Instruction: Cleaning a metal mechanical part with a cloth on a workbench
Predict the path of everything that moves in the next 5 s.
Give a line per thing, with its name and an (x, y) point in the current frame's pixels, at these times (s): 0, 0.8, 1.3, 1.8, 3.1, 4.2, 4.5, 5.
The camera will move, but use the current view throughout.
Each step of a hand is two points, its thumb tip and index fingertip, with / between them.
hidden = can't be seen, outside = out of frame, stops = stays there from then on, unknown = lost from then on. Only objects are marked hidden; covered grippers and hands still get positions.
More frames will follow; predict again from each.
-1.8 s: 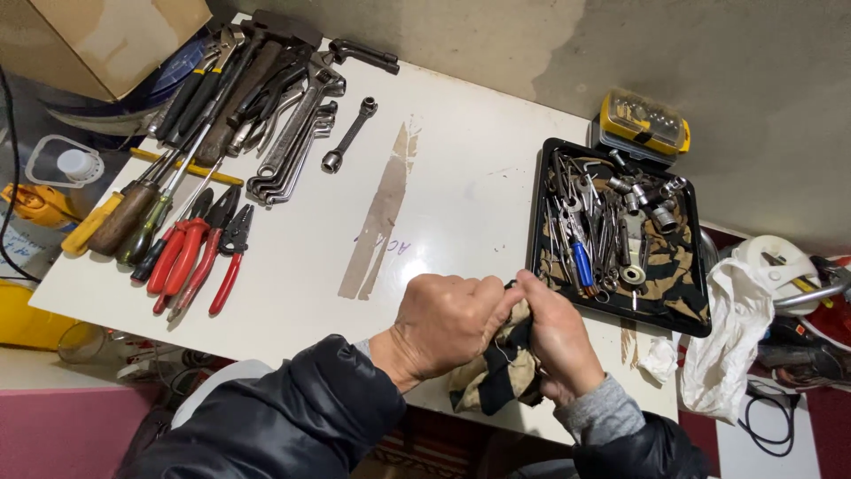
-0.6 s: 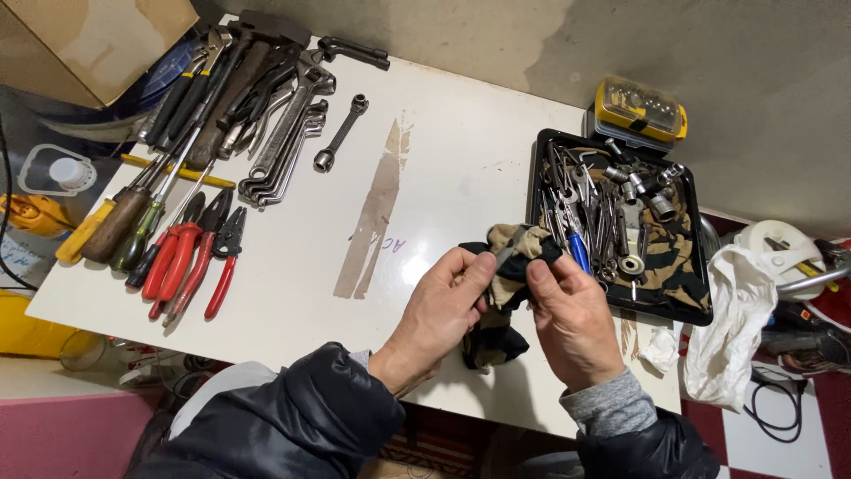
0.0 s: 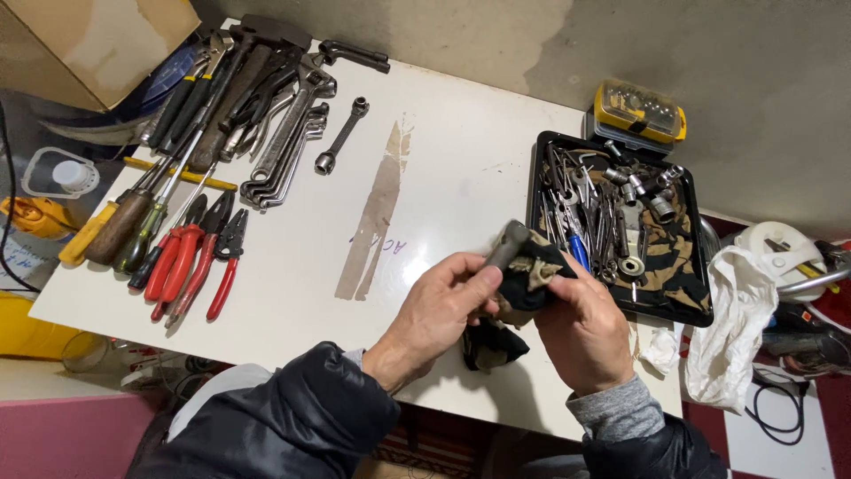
grey metal tubular socket wrench: (496, 261) (478, 237) (499, 266) hidden (528, 284) (521, 300) (519, 304) (531, 295)
tan and black striped cloth: (524, 282) (480, 304) (523, 269) (511, 268) (525, 258) (512, 266) stops
left hand: (499, 269)/(498, 275) (478, 253)/(484, 261) (489, 262)/(502, 278) (506, 278)/(499, 317) (526, 272)/(515, 316) (492, 310)/(506, 295) (530, 282)/(518, 320) (539, 296)/(520, 325)
right hand: (547, 279)/(526, 253) (485, 325)/(474, 289) (526, 292)/(525, 271) (527, 261)/(518, 261) (562, 249)/(548, 250) (539, 244)/(531, 246) (558, 246)/(554, 254) (555, 232)/(533, 239)

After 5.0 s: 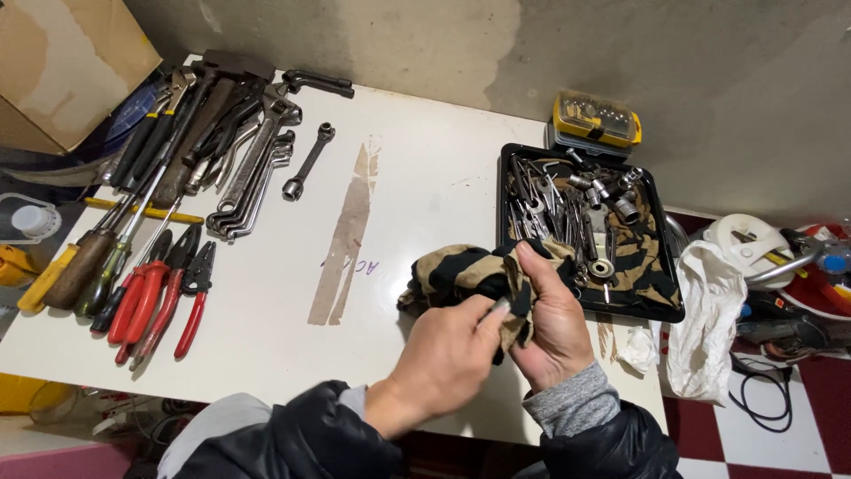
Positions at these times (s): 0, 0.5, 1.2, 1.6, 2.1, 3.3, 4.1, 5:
grey metal tubular socket wrench: (499, 309) (501, 306) (505, 303) (493, 312) (499, 283) (501, 307) (452, 267) (462, 303)
tan and black striped cloth: (484, 279) (466, 282) (515, 280) (526, 291) (508, 282) (515, 279) (474, 329) (492, 316)
left hand: (506, 309)/(491, 339) (484, 307)/(467, 323) (506, 312)/(489, 348) (499, 320)/(488, 347) (486, 302)/(490, 326) (501, 315)/(497, 353) (476, 267)/(466, 274) (462, 315)/(448, 300)
right hand: (517, 244)/(496, 253) (487, 259)/(475, 268) (556, 240)/(545, 250) (517, 254)/(533, 301) (574, 238)/(501, 270) (542, 252)/(524, 281) (465, 311)/(466, 296) (503, 280)/(509, 289)

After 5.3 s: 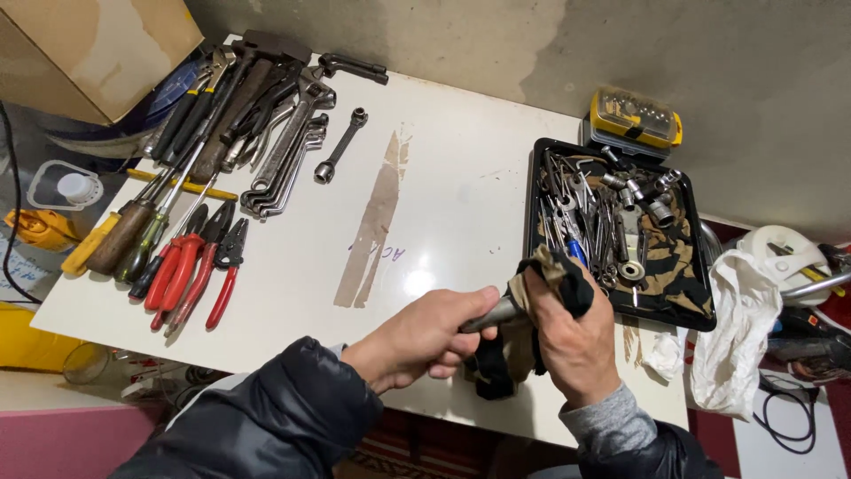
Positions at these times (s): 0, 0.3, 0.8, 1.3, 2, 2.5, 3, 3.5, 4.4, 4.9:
grey metal tubular socket wrench: (500, 311) (506, 305) (498, 301) (511, 285) (514, 296) (514, 295) (514, 294) (506, 299) (503, 295) (507, 289)
tan and black striped cloth: (527, 311) (525, 315) (522, 312) (533, 298) (531, 275) (513, 280) (535, 293) (528, 325) (525, 323) (542, 290)
left hand: (496, 287)/(492, 340) (500, 298)/(470, 337) (492, 279)/(489, 324) (495, 281)/(479, 323) (513, 283)/(510, 321) (498, 272)/(484, 315) (506, 277)/(511, 322) (510, 313)/(487, 306) (506, 310)/(484, 313) (491, 270)/(508, 314)
right hand: (531, 281)/(531, 271) (534, 270)/(536, 289) (530, 271)/(525, 268) (585, 250)/(557, 285) (564, 237)/(530, 277) (520, 256)/(514, 247) (553, 237)/(545, 252) (526, 261)/(520, 285) (526, 262)/(521, 275) (574, 244)/(542, 249)

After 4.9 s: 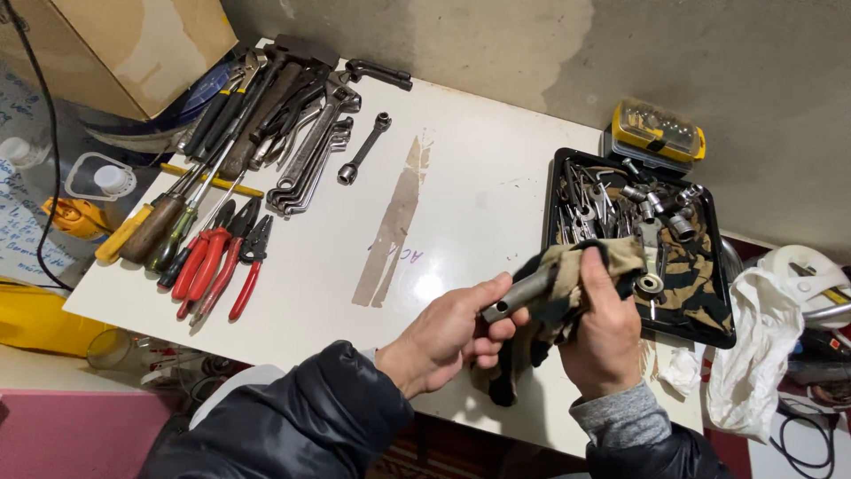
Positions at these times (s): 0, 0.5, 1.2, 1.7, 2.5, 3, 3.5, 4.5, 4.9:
grey metal tubular socket wrench: (521, 293) hidden hidden (520, 260) (520, 253) (519, 296) (521, 256) hidden hidden
tan and black striped cloth: (556, 295) (533, 282) (535, 275) (536, 274) (532, 282) (541, 284) (533, 280) (542, 284) (542, 300)
left hand: (506, 273)/(522, 317) (525, 273)/(514, 318) (516, 274)/(521, 311) (507, 260)/(514, 289) (502, 254)/(528, 285) (520, 266)/(526, 322) (510, 253)/(522, 297) (531, 271)/(518, 317) (527, 278)/(522, 309)
right hand: (590, 251)/(557, 255) (534, 272)/(538, 250) (523, 268)/(555, 230) (512, 272)/(552, 217) (506, 292)/(544, 226) (572, 252)/(556, 248) (506, 269)/(550, 227) (564, 245)/(555, 239) (547, 260)/(548, 256)

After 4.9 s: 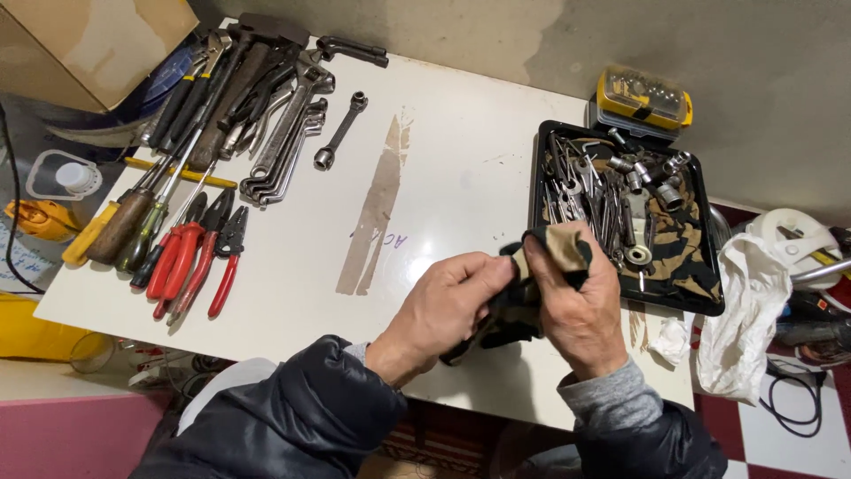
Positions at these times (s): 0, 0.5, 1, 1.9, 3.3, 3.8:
grey metal tubular socket wrench: hidden hidden (510, 284) (490, 282) (527, 291) (522, 289)
tan and black striped cloth: (529, 282) (533, 296) (532, 312) (498, 300) (527, 317) (517, 322)
left hand: (513, 261)/(509, 293) (518, 271)/(508, 305) (518, 298)/(488, 297) (498, 249)/(503, 288) (520, 278)/(513, 319) (523, 278)/(496, 320)
right hand: (533, 241)/(534, 237) (547, 247)/(535, 253) (534, 247)/(525, 253) (510, 257)/(507, 223) (558, 244)/(538, 268) (550, 245)/(538, 274)

